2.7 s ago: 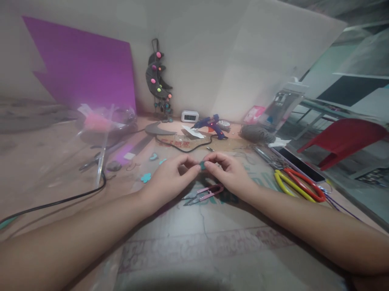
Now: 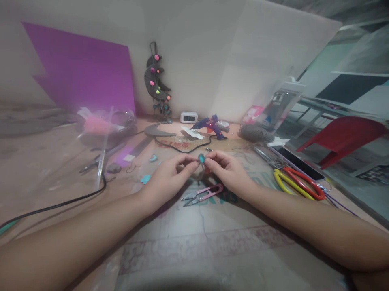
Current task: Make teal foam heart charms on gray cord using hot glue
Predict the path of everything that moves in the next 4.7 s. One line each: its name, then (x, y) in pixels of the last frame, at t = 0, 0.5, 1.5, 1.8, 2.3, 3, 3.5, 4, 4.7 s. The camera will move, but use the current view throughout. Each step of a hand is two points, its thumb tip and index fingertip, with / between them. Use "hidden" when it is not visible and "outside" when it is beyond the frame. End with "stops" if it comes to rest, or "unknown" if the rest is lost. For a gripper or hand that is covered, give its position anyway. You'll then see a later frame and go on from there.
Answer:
left hand: (198, 164)/(200, 166) (201, 168)/(196, 173) (197, 161)/(198, 166) (195, 160)/(196, 167) (192, 156)/(197, 161) (190, 155)/(187, 164) (193, 156)/(194, 160) (196, 160)/(196, 165) (191, 159)/(194, 154)

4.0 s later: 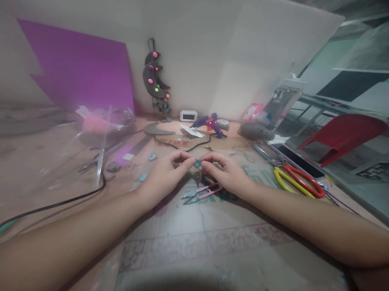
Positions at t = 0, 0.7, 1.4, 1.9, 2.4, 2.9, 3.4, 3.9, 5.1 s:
teal foam heart on gray cord: (198, 163) (203, 155) (203, 156) (202, 156) (202, 156) (201, 157) (201, 158) (199, 161) (197, 163)
left hand: (195, 158)/(195, 164) (190, 158)/(194, 153) (192, 158)/(193, 163) (192, 161)/(191, 154) (190, 161)/(191, 156) (189, 162)/(190, 155) (193, 161)/(197, 159) (196, 163)/(196, 169) (195, 163)/(198, 162)
right hand: (201, 162)/(199, 166) (205, 154)/(206, 160) (205, 154)/(206, 159) (205, 154)/(206, 159) (204, 155)/(205, 159) (204, 155)/(205, 160) (203, 157)/(204, 161) (203, 159)/(204, 165) (202, 164)/(202, 163)

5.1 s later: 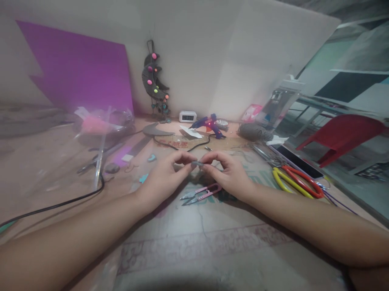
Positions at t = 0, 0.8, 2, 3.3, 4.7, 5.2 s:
left hand: (194, 164)/(197, 163) (195, 160)/(194, 166) (189, 154)/(193, 160) (194, 160)/(192, 167) (194, 160)/(193, 166) (191, 158)/(192, 164)
right hand: (201, 165)/(201, 164) (204, 155)/(203, 161) (200, 162)/(200, 164) (202, 158)/(200, 165) (198, 166)/(198, 165) (205, 198)/(199, 190)

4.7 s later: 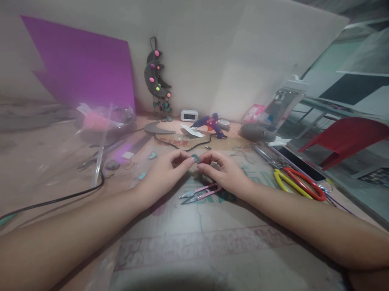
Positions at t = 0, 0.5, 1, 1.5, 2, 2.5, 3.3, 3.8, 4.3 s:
teal foam heart on gray cord: (195, 158) (194, 157) (194, 156) (191, 153) (191, 151) (191, 152) (190, 152) (194, 156) (195, 157)
pink thread snips: (201, 193) (201, 193) (188, 201) (214, 150) (211, 155) (208, 158) (209, 157) (206, 160) (206, 161)
left hand: (194, 159)/(193, 165) (191, 156)/(192, 162) (191, 157)/(191, 161) (189, 152)/(188, 158) (189, 152)/(189, 158) (189, 152)/(189, 158) (189, 153)/(188, 159) (193, 156)/(191, 162) (193, 158)/(192, 163)
right hand: (198, 165)/(198, 164) (204, 197)/(199, 189) (199, 203)/(193, 201) (216, 153)/(212, 150) (209, 161)/(206, 150) (209, 161)/(202, 149) (210, 160)/(202, 147) (207, 165)/(201, 153) (207, 166)/(201, 156)

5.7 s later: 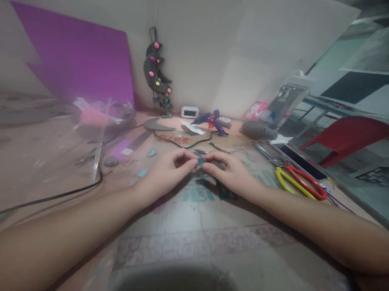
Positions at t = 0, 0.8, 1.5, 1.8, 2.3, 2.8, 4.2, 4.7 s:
teal foam heart on gray cord: (201, 162) (199, 160) (197, 157) (196, 158) (192, 158) (195, 156) (197, 161) (196, 160)
left hand: (198, 160)/(197, 165) (197, 158)/(195, 167) (195, 155)/(190, 167) (196, 157)/(190, 167) (190, 157)/(186, 164) (192, 157)/(190, 164) (193, 162)/(191, 168) (195, 161)/(195, 160)
right hand: (201, 165)/(201, 165) (209, 152)/(203, 158) (205, 156)/(199, 158) (204, 154)/(197, 155) (206, 148)/(197, 150) (203, 153)/(200, 164) (201, 158)/(198, 160) (201, 160)/(200, 163)

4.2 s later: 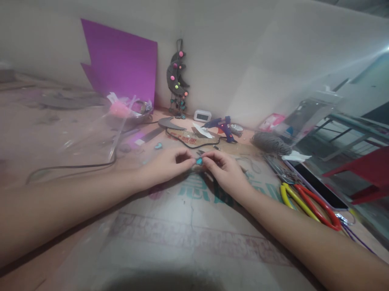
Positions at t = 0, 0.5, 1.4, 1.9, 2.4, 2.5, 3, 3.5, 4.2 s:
right hand: (203, 158)/(201, 160) (203, 160)/(201, 163) (212, 160)/(211, 157) (216, 164)/(210, 161) (210, 156)/(207, 158) (210, 156)/(207, 157) (214, 159)/(208, 153) (217, 163)/(209, 159) (209, 157)/(206, 158)

